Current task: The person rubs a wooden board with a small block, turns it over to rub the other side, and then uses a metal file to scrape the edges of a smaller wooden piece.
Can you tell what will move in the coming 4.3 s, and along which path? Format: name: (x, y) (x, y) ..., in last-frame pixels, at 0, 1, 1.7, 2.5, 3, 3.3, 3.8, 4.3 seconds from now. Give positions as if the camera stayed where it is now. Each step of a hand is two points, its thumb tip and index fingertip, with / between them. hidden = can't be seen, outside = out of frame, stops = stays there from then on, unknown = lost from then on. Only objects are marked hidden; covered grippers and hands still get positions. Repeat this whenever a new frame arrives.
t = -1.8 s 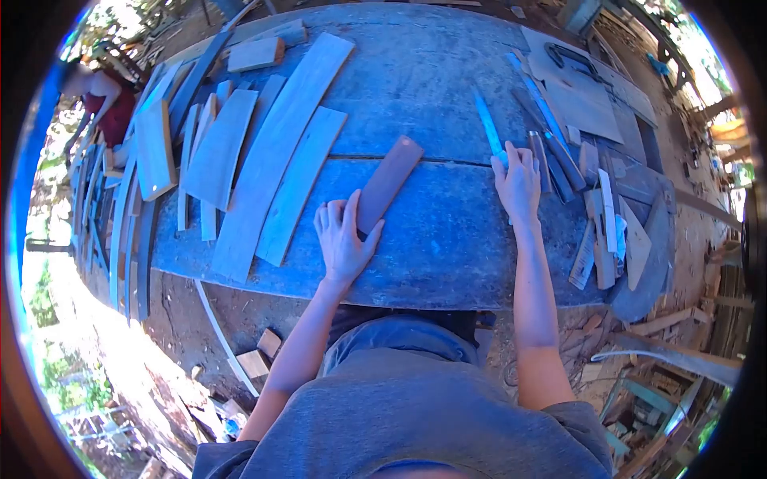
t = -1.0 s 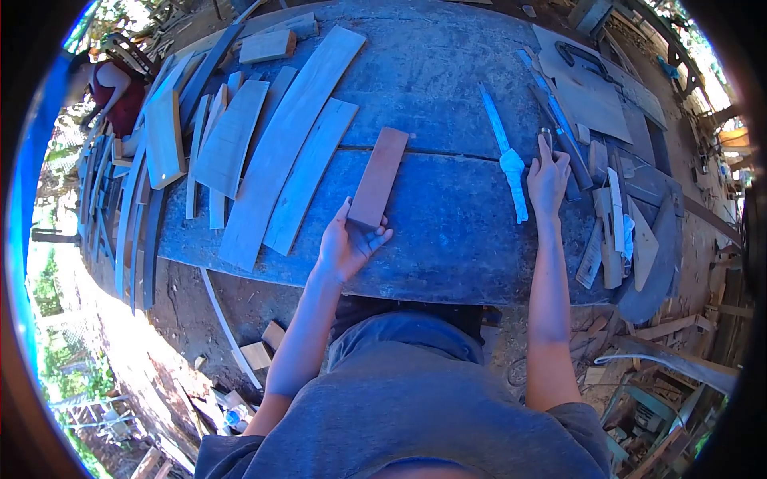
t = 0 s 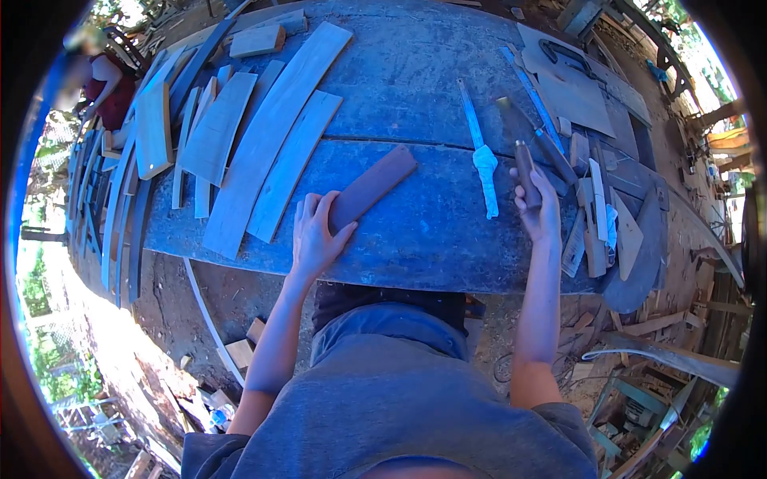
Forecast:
reddish-brown wooden block: (372, 188) (376, 178) (375, 172) (374, 177) (374, 178) (374, 177) (374, 173) (375, 137)
metal file with cloth-wrapped handle: (479, 146) (381, 180) (361, 216) (389, 160) (375, 186) (400, 136) (399, 126) (372, 163)
left hand: (353, 225)/(336, 193) (345, 193)/(374, 195) (338, 193)/(361, 193) (345, 196)/(368, 199) (344, 193)/(369, 195) (345, 196)/(372, 200) (342, 191)/(367, 193) (351, 156)/(373, 157)
right hand: (535, 170)/(525, 158) (400, 213)/(395, 186) (394, 241)/(387, 211) (410, 190)/(406, 163) (399, 223)/(393, 189) (414, 163)/(412, 138) (415, 147)/(412, 130) (401, 193)/(391, 166)

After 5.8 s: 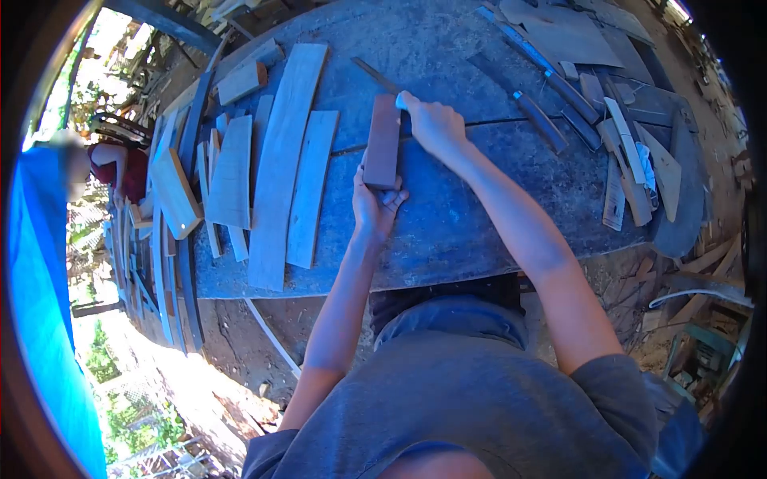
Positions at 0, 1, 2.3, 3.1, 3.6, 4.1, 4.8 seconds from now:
reddish-brown wooden block: (382, 143) (400, 143) (386, 177) (381, 172) stops
metal file with cloth-wrapped handle: (397, 93) (460, 117) (387, 148) (369, 176) (383, 139) (382, 126) (377, 186)
left hand: (361, 166)/(385, 162) (357, 155)/(325, 102) (366, 176)/(396, 180) (360, 181)/(386, 178) (364, 178)/(392, 177) (366, 179)/(395, 179) (353, 182)/(386, 185)
right hand: (414, 113)/(404, 96) (476, 134)/(442, 134) (417, 176)/(400, 154) (405, 205)/(386, 186) (408, 166)/(393, 149) (405, 155)/(387, 131) (413, 216)/(395, 193)

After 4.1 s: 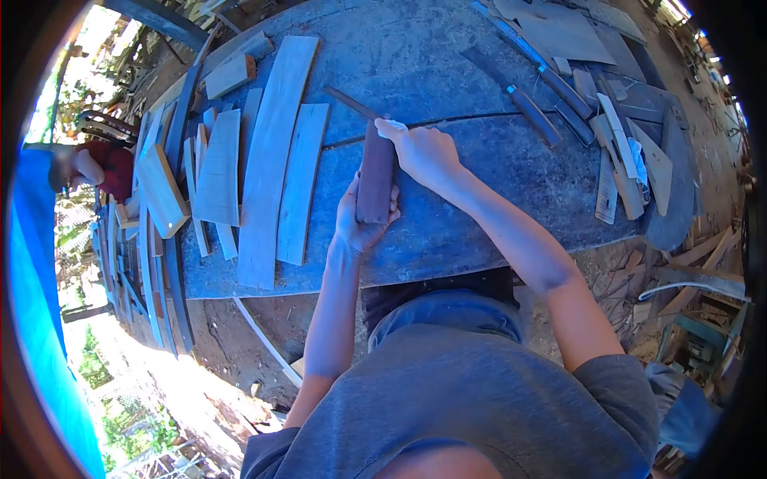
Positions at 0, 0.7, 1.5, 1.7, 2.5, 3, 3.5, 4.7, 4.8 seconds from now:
reddish-brown wooden block: (376, 171) (373, 167) (365, 160) (366, 158) stops
metal file with cloth-wrapped handle: (375, 119) (371, 180) (369, 121) (362, 186) (367, 154) (362, 162) (365, 165) (361, 156) (361, 163)
left hand: (358, 173)/(388, 172) (345, 176)/(379, 179) (351, 172)/(374, 165) (350, 177)/(373, 171) (346, 168)/(378, 167) stops
right hand: (398, 148)/(380, 123) (408, 209)/(389, 186) (393, 155)/(374, 130) (404, 206)/(377, 184) (402, 182)/(384, 157) (397, 189)/(379, 169) (399, 198)/(382, 177) (396, 178)/(376, 157) (400, 192)/(379, 172)

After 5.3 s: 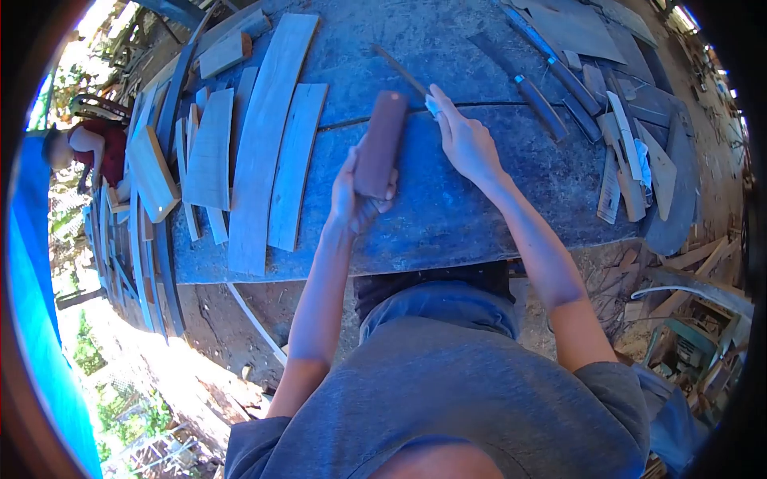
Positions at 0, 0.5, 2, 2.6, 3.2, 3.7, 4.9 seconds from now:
reddish-brown wooden block: (380, 146) (368, 137) stops
metal file with cloth-wrapped handle: (425, 95) (369, 173) (370, 104) (372, 99) (364, 120) (366, 85) (366, 156)
left hand: (353, 147)/(386, 143) (346, 149)/(378, 148) (342, 145)/(374, 148) (341, 147)/(377, 149) (341, 146)/(376, 146) stops
right hand: (442, 118)/(432, 90) (406, 207)/(391, 185) (397, 130)/(382, 106) (398, 129)/(383, 106) (395, 148)/(379, 127) (387, 115)/(371, 90) (405, 188)/(384, 167)

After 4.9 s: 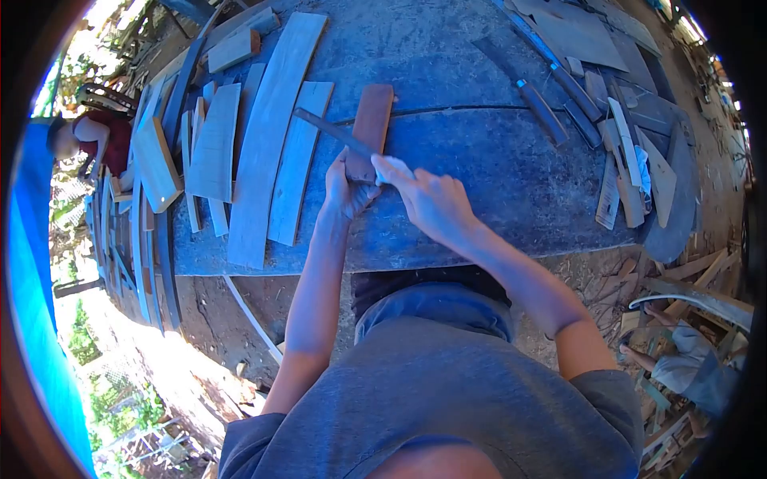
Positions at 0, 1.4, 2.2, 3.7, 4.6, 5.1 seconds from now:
metal file with cloth-wrapped handle: (368, 153) (375, 111) (365, 126) (386, 82) (376, 83) (362, 108)
right hand: (405, 186)/(385, 165) (405, 143)/(387, 118) (400, 160)/(383, 137) (401, 113)/(385, 92) (399, 113)/(380, 92) (388, 138)/(369, 113)

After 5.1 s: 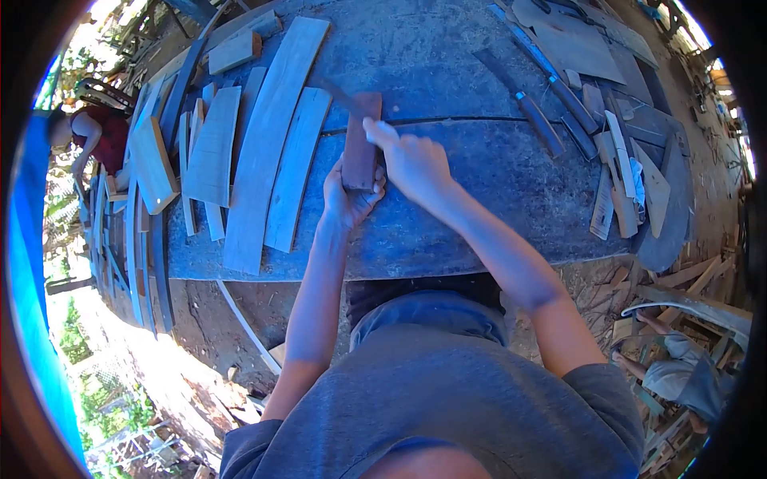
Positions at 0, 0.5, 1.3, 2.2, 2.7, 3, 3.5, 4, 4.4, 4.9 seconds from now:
reddish-brown wooden block: (361, 143) (363, 137) (361, 140) (374, 150) (369, 145) (368, 139) (371, 144) (362, 144) (363, 137) (361, 135)
metal file with cloth-wrapped handle: (363, 116) (360, 145) (361, 133) (407, 97) (381, 99) (354, 161) (369, 119) (418, 86) (361, 163) (356, 141)
right hand: (388, 148)/(370, 122) (389, 174)/(372, 151) (391, 172)/(370, 143) (423, 129)/(407, 105) (397, 128)/(386, 107) (390, 194)/(372, 169) (395, 143)/(379, 120) (430, 115)/(424, 93) (393, 187)/(374, 164) (387, 176)/(369, 153)

